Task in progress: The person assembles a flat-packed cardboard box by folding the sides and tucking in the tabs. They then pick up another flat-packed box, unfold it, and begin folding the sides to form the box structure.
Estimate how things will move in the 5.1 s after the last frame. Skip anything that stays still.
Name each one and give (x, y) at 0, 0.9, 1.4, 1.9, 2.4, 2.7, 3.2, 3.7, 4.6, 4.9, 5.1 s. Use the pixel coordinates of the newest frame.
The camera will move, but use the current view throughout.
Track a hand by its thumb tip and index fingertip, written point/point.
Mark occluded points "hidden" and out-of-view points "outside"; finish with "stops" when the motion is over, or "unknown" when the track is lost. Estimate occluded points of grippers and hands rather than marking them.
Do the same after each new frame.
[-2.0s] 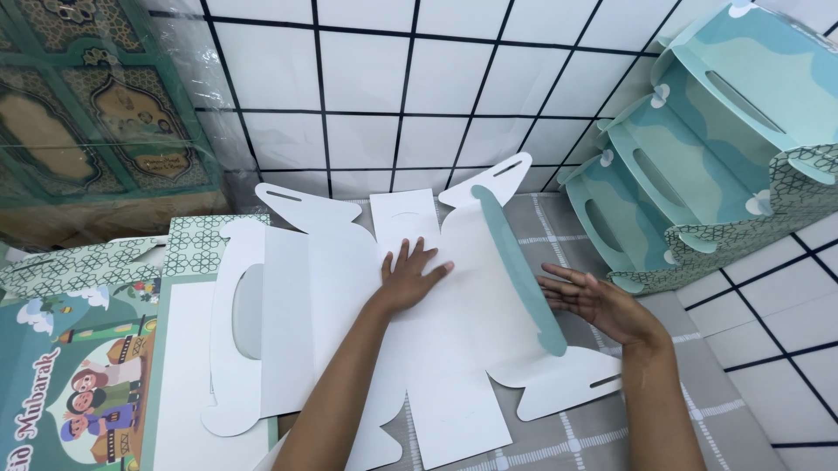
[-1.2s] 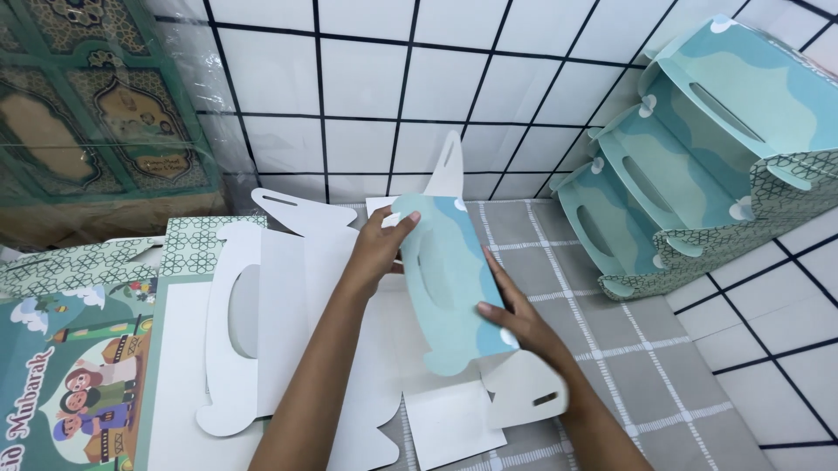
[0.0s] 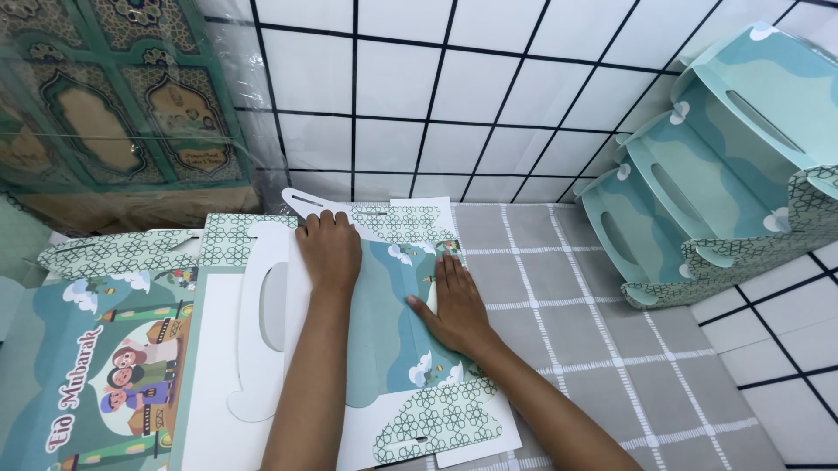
teal and white cardboard gift box blank: (412, 321) (413, 321) (415, 320) (414, 319) (416, 318) (420, 317) (425, 315) (440, 315) stops
left hand: (348, 228)/(341, 226) (357, 234)/(342, 230) (358, 226)/(341, 230) (363, 215)/(358, 222) (359, 203)/(372, 213) (354, 199)/(403, 219) (394, 223)/(414, 225) (418, 230)/(425, 227) (399, 258)/(394, 244) (342, 244)/(328, 217) (266, 232)/(240, 249)
right hand: (408, 294)/(437, 264) (408, 261)/(435, 236) (415, 362)/(438, 307) (391, 408)/(387, 344) (395, 419)/(391, 348) (397, 411)/(399, 339) (454, 365)/(427, 328) (568, 306)/(545, 284) (449, 319)/(456, 276) (424, 334)/(431, 293) (425, 333)/(432, 291)

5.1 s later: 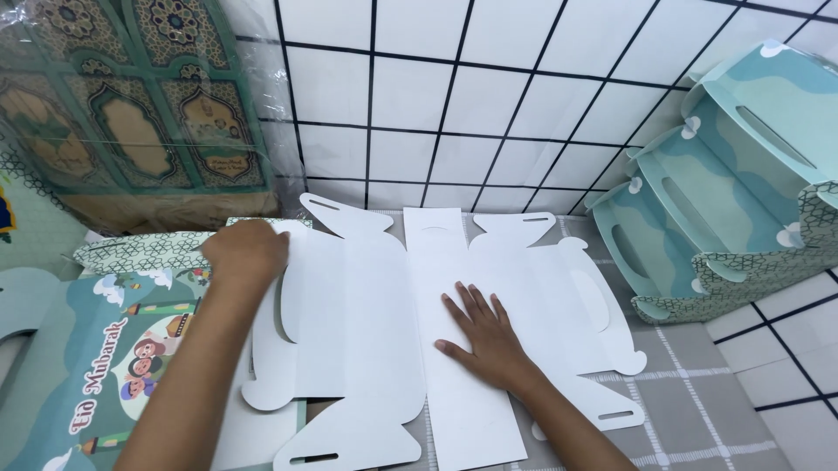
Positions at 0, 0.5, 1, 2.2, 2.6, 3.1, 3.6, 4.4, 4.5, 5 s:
teal and white cardboard gift box blank: (449, 321) (448, 321) (474, 319) (486, 324) (484, 326) (484, 323) (484, 322) (471, 328) (469, 328) (449, 327)
left hand: (284, 234)/(258, 249) (289, 196)/(323, 247) (467, 292)/(452, 262) (467, 270)/(433, 244) (476, 302)/(443, 272) (519, 407)/(558, 397) (508, 451)/(513, 443) (328, 240)/(329, 240) (331, 241)/(332, 241) (344, 245)/(342, 242)
right hand: (432, 339)/(441, 298) (483, 290)/(477, 271) (580, 261)/(530, 254) (536, 294)/(530, 265) (535, 295)/(528, 265) (531, 292)/(530, 265) (531, 290)/(532, 265) (535, 283)/(533, 265) (531, 284)/(525, 270) (500, 275)/(505, 235)

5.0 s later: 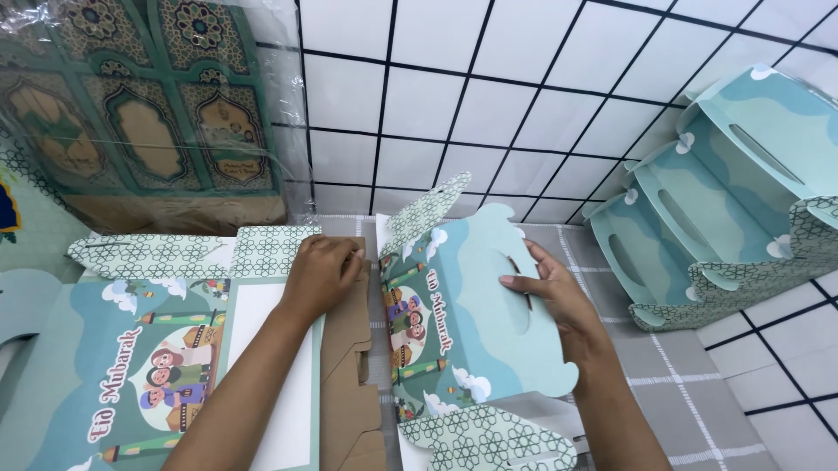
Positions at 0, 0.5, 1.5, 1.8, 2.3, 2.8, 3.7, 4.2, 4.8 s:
teal and white cardboard gift box blank: (461, 334) (459, 331) (451, 338) (448, 335) (447, 333) (448, 332) (451, 333) (443, 335) (443, 328)
left hand: (359, 252)/(356, 249) (347, 235)/(348, 235) (392, 284)/(365, 258) (385, 293)/(358, 259) (377, 284)/(367, 253) (368, 277)/(356, 246) (386, 263)/(364, 237) (386, 273)/(382, 233) (360, 265)/(366, 229)
right hand: (512, 281)/(515, 243) (469, 274)/(477, 231) (397, 312)/(407, 269) (369, 360)/(386, 306) (351, 367)/(380, 316) (343, 395)/(328, 355) (400, 330)/(412, 284) (386, 332)/(396, 287) (385, 408)/(354, 354)

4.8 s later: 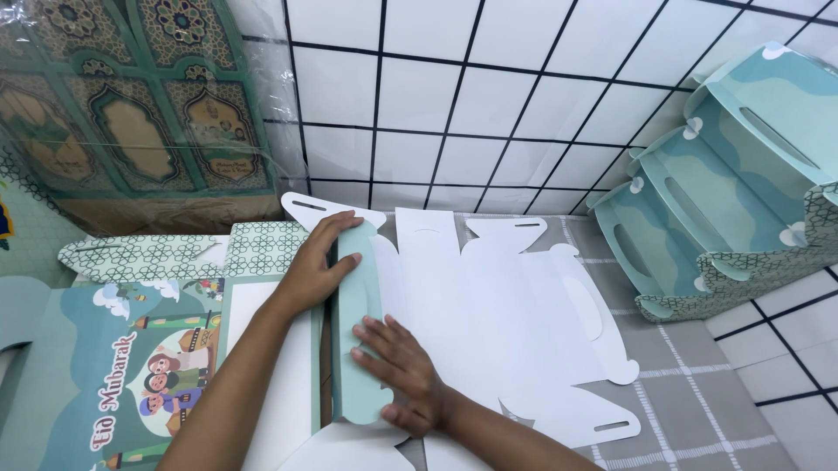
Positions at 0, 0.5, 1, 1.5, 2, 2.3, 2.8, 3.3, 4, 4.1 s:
left hand: (355, 260)/(361, 223) (341, 230)/(332, 222) (337, 231)/(305, 210) (353, 263)/(322, 221) (352, 266)/(324, 228) (351, 265)/(323, 230) (352, 266)/(324, 228) (353, 265)/(308, 222) (359, 261)/(322, 224) (359, 260)/(322, 223)
right hand: (380, 408)/(349, 353) (347, 427)/(318, 381) (323, 436)/(292, 389) (321, 434)/(289, 387) (319, 441)/(287, 385) (314, 457)/(278, 417) (312, 460)/(279, 421) (363, 374)/(367, 314) (423, 250)/(456, 225) (427, 251)/(459, 220)

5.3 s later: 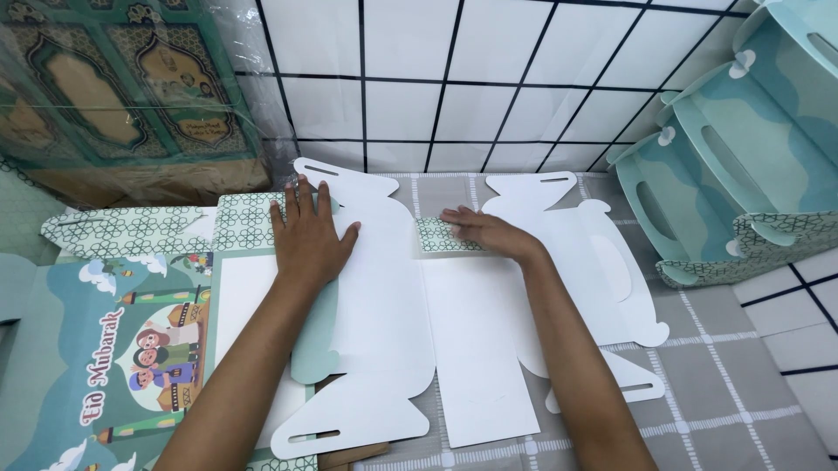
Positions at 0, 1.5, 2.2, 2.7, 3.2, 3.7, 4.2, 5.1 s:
left hand: (355, 223)/(324, 188) (283, 219)/(287, 187) (333, 196)/(325, 197) (348, 188)/(297, 123) (288, 142)/(337, 172) (354, 202)/(361, 218) (361, 236)/(358, 230) (401, 257)/(383, 221)
right hand: (453, 233)/(444, 219) (421, 222)/(435, 200) (421, 220)/(436, 199) (421, 220)/(435, 198) (420, 220)/(433, 198) (415, 237)/(397, 220) (394, 239)/(393, 217) (400, 232)/(405, 208)

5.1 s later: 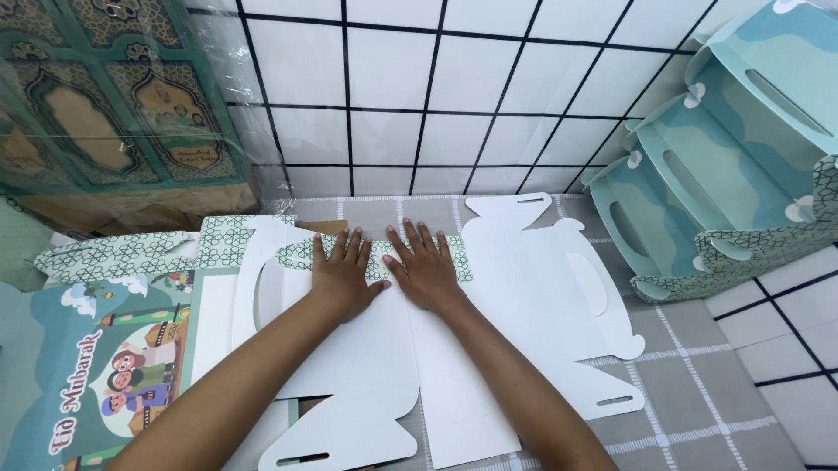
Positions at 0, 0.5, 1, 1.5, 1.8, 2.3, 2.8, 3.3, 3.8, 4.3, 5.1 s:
teal and white cardboard gift box blank: (445, 322) (450, 323) (451, 321) (453, 322) (453, 322) (453, 324) (452, 323) (453, 323) (443, 293) (440, 276) (438, 270)
left hand: (385, 280)/(367, 245) (419, 264)/(405, 238) (430, 271)/(420, 245) (434, 274)/(420, 246) (434, 275)/(420, 246) (433, 275)/(421, 246) (433, 275)/(421, 246) (433, 291)/(425, 255) (432, 275)/(420, 237) (430, 262)/(420, 225) (426, 265)/(418, 221)
right hand: (384, 255)/(388, 232) (432, 231)/(441, 217) (441, 224)/(459, 202) (471, 214)/(484, 194) (491, 201)/(503, 212) (480, 251)/(480, 232) (466, 259)/(465, 239) (497, 245)/(509, 228) (479, 262)/(491, 243) (415, 359)/(419, 286) (450, 315)/(442, 281)

